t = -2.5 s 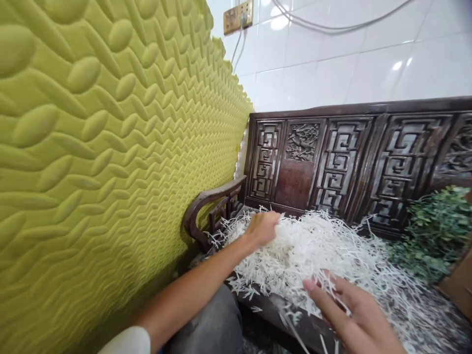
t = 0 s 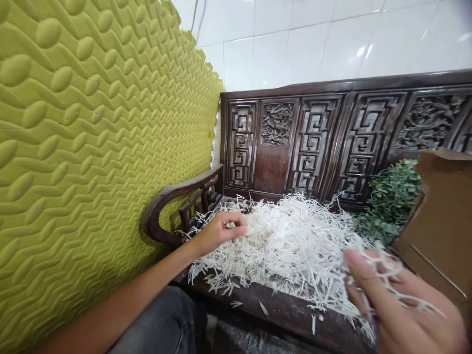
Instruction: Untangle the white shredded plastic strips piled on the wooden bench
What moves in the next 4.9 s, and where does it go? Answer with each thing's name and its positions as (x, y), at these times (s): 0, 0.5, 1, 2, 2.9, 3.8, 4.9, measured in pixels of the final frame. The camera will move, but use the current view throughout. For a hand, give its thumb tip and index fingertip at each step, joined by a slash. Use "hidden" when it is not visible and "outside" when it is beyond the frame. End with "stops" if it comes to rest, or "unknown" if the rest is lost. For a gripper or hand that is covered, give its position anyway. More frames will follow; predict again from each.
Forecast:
long branching white plastic strands: (376, 280) (311, 281) (321, 296) (302, 284) (283, 287) (294, 302) (292, 301)
left hand: (250, 230)/(246, 237) (297, 266)/(290, 276) (260, 259)/(262, 234) (256, 245)/(239, 249) (280, 267)/(276, 254) (235, 213)/(231, 220) (232, 213)/(234, 214)
right hand: (345, 259)/(338, 274) (293, 269)/(291, 272) (310, 277)/(306, 269) (301, 257)/(293, 245) (284, 267)/(281, 293) (295, 270)/(301, 306) (276, 289)/(282, 308)

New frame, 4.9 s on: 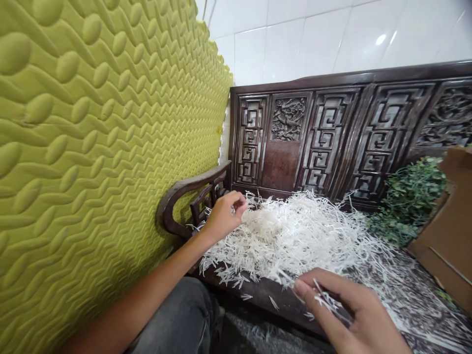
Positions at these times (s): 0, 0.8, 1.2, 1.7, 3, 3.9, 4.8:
long branching white plastic strands: (313, 295) (314, 300) (307, 294) (311, 295) (268, 243) (272, 244) (276, 266)
left hand: (246, 208)/(248, 209) (280, 250)/(268, 254) (272, 244)/(271, 249) (254, 233)/(258, 228) (263, 213)/(266, 220) (243, 191)/(255, 201) (266, 225)/(279, 206)
right hand: (297, 283)/(302, 302) (305, 284)/(310, 303) (298, 287)/(302, 305) (302, 286)/(296, 285) (317, 270)/(309, 241) (296, 286)/(287, 295) (293, 311)/(282, 324)

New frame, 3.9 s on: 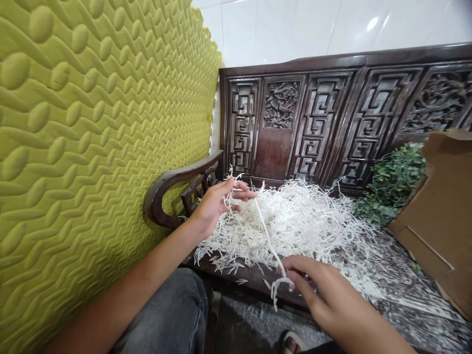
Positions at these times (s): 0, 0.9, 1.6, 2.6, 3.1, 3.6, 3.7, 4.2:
long branching white plastic strands: (265, 231) (270, 252) (240, 164) hidden hidden hidden hidden hidden
compact clump of white plastic strips: hidden hidden hidden (257, 175) (279, 182) (260, 189) (266, 186) (268, 181)
left hand: (236, 178)/(248, 189) (260, 212)/(273, 192) (230, 169)/(226, 167) (253, 171)/(257, 180) (275, 189)/(270, 201) (255, 191)/(254, 195) (258, 189)/(260, 194) (270, 185)/(266, 198)
right hand: (289, 270)/(281, 279) (288, 294)/(276, 306) (316, 252)/(314, 230) (314, 237)/(313, 221) (272, 180)/(274, 170) (268, 196)/(271, 182) (269, 194)/(278, 176) (276, 188)/(275, 190)

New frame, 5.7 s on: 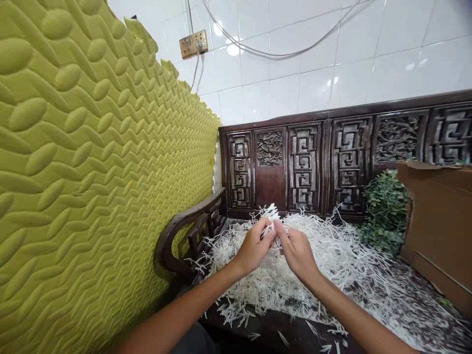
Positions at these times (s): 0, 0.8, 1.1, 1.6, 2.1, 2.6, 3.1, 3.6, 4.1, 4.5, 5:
compact clump of white plastic strips: (271, 219) (260, 207) (258, 211) (262, 218) (248, 214) (263, 222) (248, 213) (259, 223) (248, 219) (246, 215) (260, 227)
left hand: (278, 230)/(274, 237) (268, 219)/(262, 224) (266, 221)/(260, 225) (270, 230)/(263, 233) (255, 218)/(250, 222) (267, 233)/(261, 242) (254, 222)/(252, 225) (262, 234)/(256, 239) (252, 228)/(248, 230) (252, 224)/(247, 231) (267, 238)/(260, 243)
right hand: (275, 225)/(280, 247) (306, 219)/(304, 241) (297, 225)/(295, 224) (268, 239)/(279, 257) (207, 352)/outside (272, 232)/(273, 232) (259, 261)/(272, 274) (273, 237)/(277, 234) (245, 273)/(259, 292) (262, 249)/(261, 240) (264, 249)/(275, 265)

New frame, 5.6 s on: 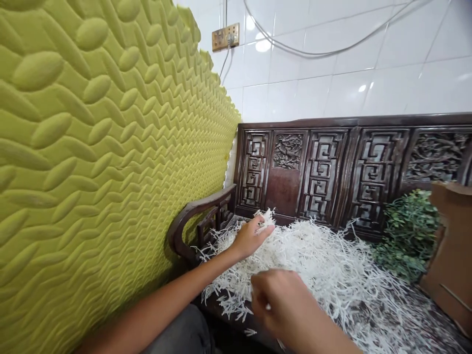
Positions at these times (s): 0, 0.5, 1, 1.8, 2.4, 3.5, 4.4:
compact clump of white plastic strips: (266, 220) (273, 240) (278, 237) (273, 243) (273, 246) (244, 218) (271, 240)
left hand: (271, 227)/(267, 225) (277, 244)/(277, 240) (283, 240)/(281, 236) (284, 251)/(284, 246) (285, 258)/(281, 253) (251, 219)/(250, 226) (284, 251)/(280, 250)
right hand: (261, 303)/(261, 308) (279, 240)/(286, 236) (291, 234)/(287, 236) (281, 241)/(281, 256) (282, 245)/(282, 262) (218, 347)/outside (278, 252)/(275, 269)

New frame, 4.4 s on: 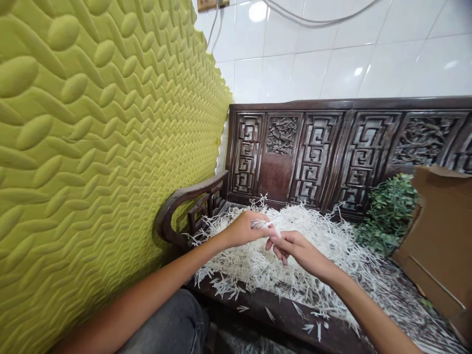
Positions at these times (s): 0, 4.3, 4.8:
left hand: (277, 234)/(272, 234) (269, 242)/(261, 247) unknown
right hand: (271, 236)/(267, 252) (275, 259)/(279, 281) (290, 251)/(283, 236)

